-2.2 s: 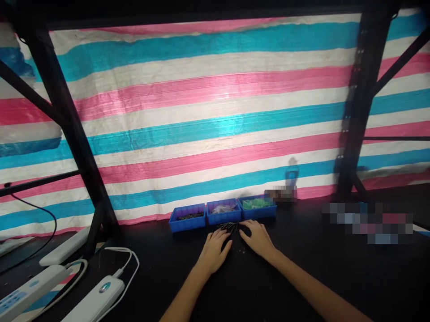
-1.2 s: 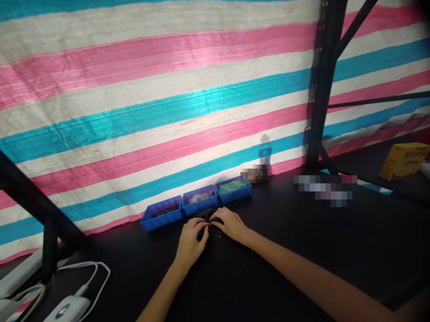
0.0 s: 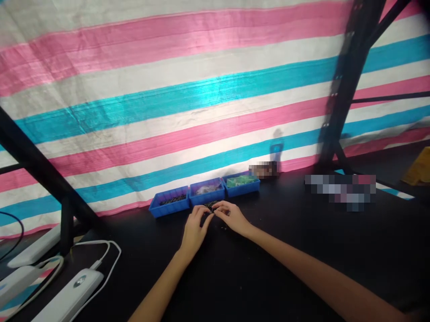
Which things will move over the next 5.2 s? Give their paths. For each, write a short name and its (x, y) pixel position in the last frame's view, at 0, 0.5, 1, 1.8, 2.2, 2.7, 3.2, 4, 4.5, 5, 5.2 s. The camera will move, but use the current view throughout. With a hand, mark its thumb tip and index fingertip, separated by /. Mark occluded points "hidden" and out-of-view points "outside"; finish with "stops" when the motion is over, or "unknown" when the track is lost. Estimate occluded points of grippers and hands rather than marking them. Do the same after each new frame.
thin metal nail: hidden (212, 214) (211, 221) (209, 231) (210, 218) (210, 215) (209, 218) hidden hidden hidden hidden
left hand: (211, 216)/(212, 215) (210, 213)/(212, 216) (200, 214)/(195, 223) (206, 234)/(205, 233) (207, 220)/(206, 221) (208, 220)/(208, 217) (208, 217)/(207, 217) (193, 210)/(192, 201) (211, 226)/(212, 213) (209, 223)/(212, 214) (208, 223)/(209, 213)
right hand: (216, 211)/(213, 209) (213, 217)/(210, 218) (214, 212)/(213, 213) (212, 220)/(211, 219) (212, 219)/(211, 220) (214, 213)/(211, 215) (211, 222)/(210, 223) (214, 213)/(213, 213) (216, 214)/(213, 209) (214, 219)/(210, 213) (216, 217)/(210, 215)

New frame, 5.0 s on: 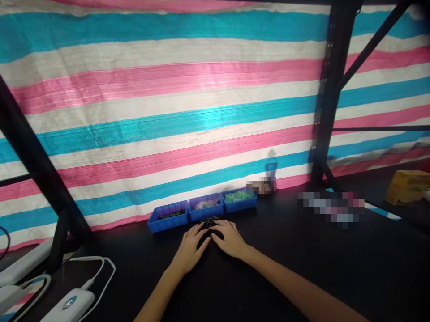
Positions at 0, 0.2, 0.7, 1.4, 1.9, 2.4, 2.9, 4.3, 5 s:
thin metal nail: hidden hidden hidden hidden hidden hidden hidden (208, 232) (171, 217)
left hand: (209, 239)/(211, 230) (208, 239)/(209, 229) (208, 238)/(210, 230) (210, 240)/(213, 232) (206, 237)/(209, 233) (206, 238)/(209, 234) (204, 233)/(207, 237) (207, 231)/(207, 231) (170, 218)/(168, 215)

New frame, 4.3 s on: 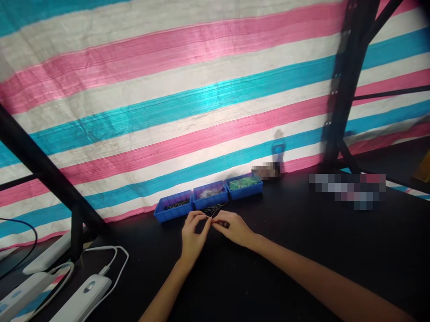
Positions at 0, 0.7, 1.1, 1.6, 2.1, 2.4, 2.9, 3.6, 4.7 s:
thin metal nail: (211, 220) (173, 207) (171, 208) hidden hidden hidden hidden hidden hidden
left hand: (209, 220)/(210, 219) (173, 208)/(171, 205) (168, 206)/(169, 204) (189, 213)/(190, 206) (218, 235)/(219, 219) (217, 233)/(219, 219) (213, 227)/(218, 223) (211, 228)/(218, 222) (207, 225)/(209, 227)
right hand: (214, 224)/(212, 225) (219, 216)/(214, 215) (218, 215)/(216, 215) (223, 213)/(221, 208) (221, 219)/(217, 209) (219, 219)/(214, 211) (217, 223)/(210, 218) (219, 221)/(210, 218) (217, 218)/(216, 219)

